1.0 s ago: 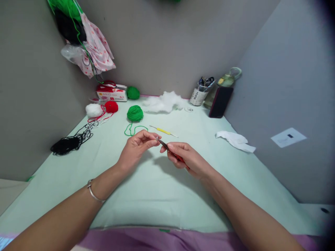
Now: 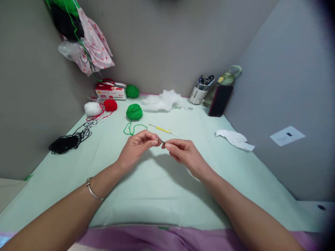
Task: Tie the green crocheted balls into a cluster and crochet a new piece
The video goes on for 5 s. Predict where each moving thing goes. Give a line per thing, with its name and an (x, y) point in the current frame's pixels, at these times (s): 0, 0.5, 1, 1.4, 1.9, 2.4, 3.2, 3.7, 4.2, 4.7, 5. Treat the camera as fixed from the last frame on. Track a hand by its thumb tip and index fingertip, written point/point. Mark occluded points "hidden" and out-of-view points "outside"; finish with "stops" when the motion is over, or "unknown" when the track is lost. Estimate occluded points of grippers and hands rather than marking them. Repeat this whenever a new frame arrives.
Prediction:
orange thread snips: (166, 144) (168, 144) (168, 145) (168, 145) (176, 141) (171, 145) (175, 144) (174, 144) (171, 144) (184, 132) (182, 134)
small metal ring: (159, 139) (158, 141) (158, 142) (158, 142) (160, 143) (162, 149) (163, 146) (162, 149) (164, 152) (162, 148) (165, 156)
left hand: (158, 141)/(156, 143) (159, 142)/(156, 144) (159, 141)/(156, 144) (159, 141)/(156, 144) (160, 144)/(156, 145) (163, 150)/(157, 149) (162, 144)/(159, 146) (163, 145)/(160, 148) (165, 148)/(162, 151) (163, 145)/(160, 149) (164, 155)/(163, 158)
right hand: (165, 144)/(162, 150) (165, 145)/(165, 151) (166, 146)/(164, 146) (167, 147)/(166, 147) (165, 144)/(167, 145) (163, 149)/(163, 150) (166, 147)/(166, 150) (164, 146)/(164, 151) (166, 149)/(168, 154) (180, 134)/(179, 134) (180, 134)/(178, 129)

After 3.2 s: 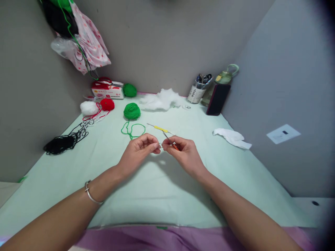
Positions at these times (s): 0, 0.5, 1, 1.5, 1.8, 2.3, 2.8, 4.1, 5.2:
orange thread snips: (173, 144) (172, 143) (170, 143) (182, 131) (180, 133) (189, 136) stops
yellow crochet hook: (161, 129) (161, 129) (161, 129) (161, 129) (161, 129) (161, 134) (167, 117) (169, 105) (193, 159)
small metal ring: (161, 146) (160, 149) (162, 151) (160, 147) (163, 156) (163, 159) stops
green yarn strand: (132, 131) (132, 131) (132, 131) (132, 131) (132, 131) (125, 134) (133, 135) (136, 89) hidden
left hand: (159, 144)/(157, 146) (161, 145)/(158, 147) (163, 148)/(160, 151) (161, 145)/(158, 149) (162, 155)/(162, 157) (134, 133)/(134, 133) (140, 131)/(139, 134) (98, 91)/(90, 104) (169, 152)/(175, 152)
right hand: (163, 146)/(164, 149) (162, 146)/(162, 150) (164, 149)/(166, 153) (178, 133)/(178, 133) (179, 133)/(176, 128) (171, 137)/(164, 135) (172, 128)/(173, 127) (168, 123)/(171, 127) (171, 157)/(174, 162)

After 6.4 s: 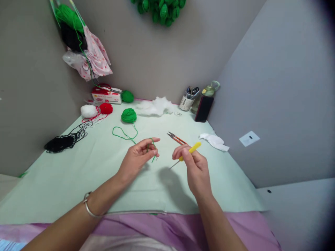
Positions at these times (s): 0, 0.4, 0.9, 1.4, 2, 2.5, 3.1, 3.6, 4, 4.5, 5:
yellow crochet hook: (189, 152) (158, 154) (166, 146) (164, 150) (186, 142) (186, 167) (187, 162) (182, 172) (183, 161) (187, 161) (188, 172)
small metal ring: (155, 158) (156, 155) (158, 150) (157, 151) (158, 148) (160, 150) (164, 157) (164, 158) (167, 161) (168, 165) (171, 166)
green yarn strand: (155, 148) (143, 133) (152, 144) (154, 146) (155, 146) (156, 148) (161, 153) (162, 155) (164, 157) (165, 160) (167, 160)
left hand: (158, 150)/(159, 140) (149, 133)/(148, 126) (156, 147)/(156, 141) (158, 152)/(160, 147) (158, 148)/(158, 140) (160, 151)/(159, 140) (164, 154)/(167, 144) (164, 155)/(167, 147) (166, 157)/(168, 150) (169, 163)/(171, 155) (170, 164)/(172, 156)
right hand: (183, 148)/(175, 158) (158, 157)/(153, 157) (157, 149)/(160, 150) (162, 151)/(162, 152) (182, 139)/(172, 150) (171, 161)/(167, 158) (173, 160)/(169, 157) (171, 162)/(164, 156) (170, 160)/(165, 156) (174, 162)/(169, 161) (177, 167)/(171, 167)

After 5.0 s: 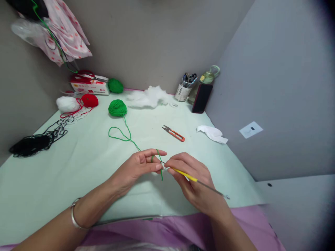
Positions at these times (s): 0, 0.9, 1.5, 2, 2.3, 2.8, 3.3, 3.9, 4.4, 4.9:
yellow crochet hook: (185, 175) (178, 192) (202, 168) (194, 169) (194, 168) (202, 165) (203, 174) (196, 174) (198, 162) (178, 203)
small metal ring: (165, 167) (161, 165) (157, 163) (168, 171) (169, 173) (164, 169) (164, 169) (169, 176) (168, 172) (168, 171)
green yarn strand: (160, 160) (163, 156) (159, 161) (165, 166) (166, 167) (163, 164) (163, 164) (166, 169) (168, 167) (170, 168)
left hand: (164, 165)/(167, 155) (166, 164)/(166, 149) (159, 161)/(163, 152) (169, 170)/(167, 147) (169, 170)/(168, 148) (164, 166)/(166, 162) (164, 166)/(166, 163) (170, 172)/(170, 150) (168, 169)/(170, 154) (168, 167)/(170, 154)
right hand: (172, 169)/(164, 170) (170, 172)/(163, 164) (188, 165)/(180, 165) (178, 166)/(171, 165) (178, 166)/(170, 166) (188, 161)/(180, 161) (185, 167)/(178, 167) (176, 170)/(170, 168) (186, 162)/(180, 167) (171, 180)/(163, 174)

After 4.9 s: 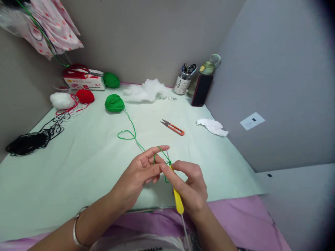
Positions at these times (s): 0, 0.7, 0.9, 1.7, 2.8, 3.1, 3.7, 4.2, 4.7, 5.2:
yellow crochet hook: (177, 197) (199, 170) (206, 157) (197, 158) (190, 153) (198, 156) (188, 198) (187, 186) (199, 160) (182, 197)
right hand: (171, 174)/(161, 168) (181, 164)/(175, 160) (194, 156)/(186, 158) (182, 158)/(176, 161) (182, 154)/(178, 159) (186, 157)/(180, 161) (175, 173)/(165, 169) (174, 168)/(167, 164) (182, 159)/(176, 160) (174, 174)/(165, 169)

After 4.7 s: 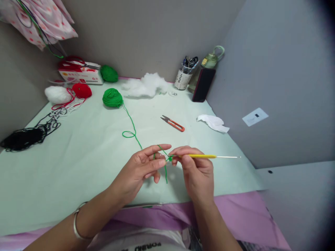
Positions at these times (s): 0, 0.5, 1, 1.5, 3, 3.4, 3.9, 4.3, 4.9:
yellow crochet hook: (200, 156) (182, 194) (191, 181) (202, 154) (206, 153) (210, 169) (203, 158) (206, 167) (205, 150)
right hand: (183, 155)/(176, 156) (174, 170)/(165, 165) (175, 163)/(170, 158) (186, 154)/(178, 155) (192, 156)/(183, 157) (187, 162)/(179, 159) (186, 156)/(178, 157) (185, 163)/(176, 162) (194, 151)/(187, 153)

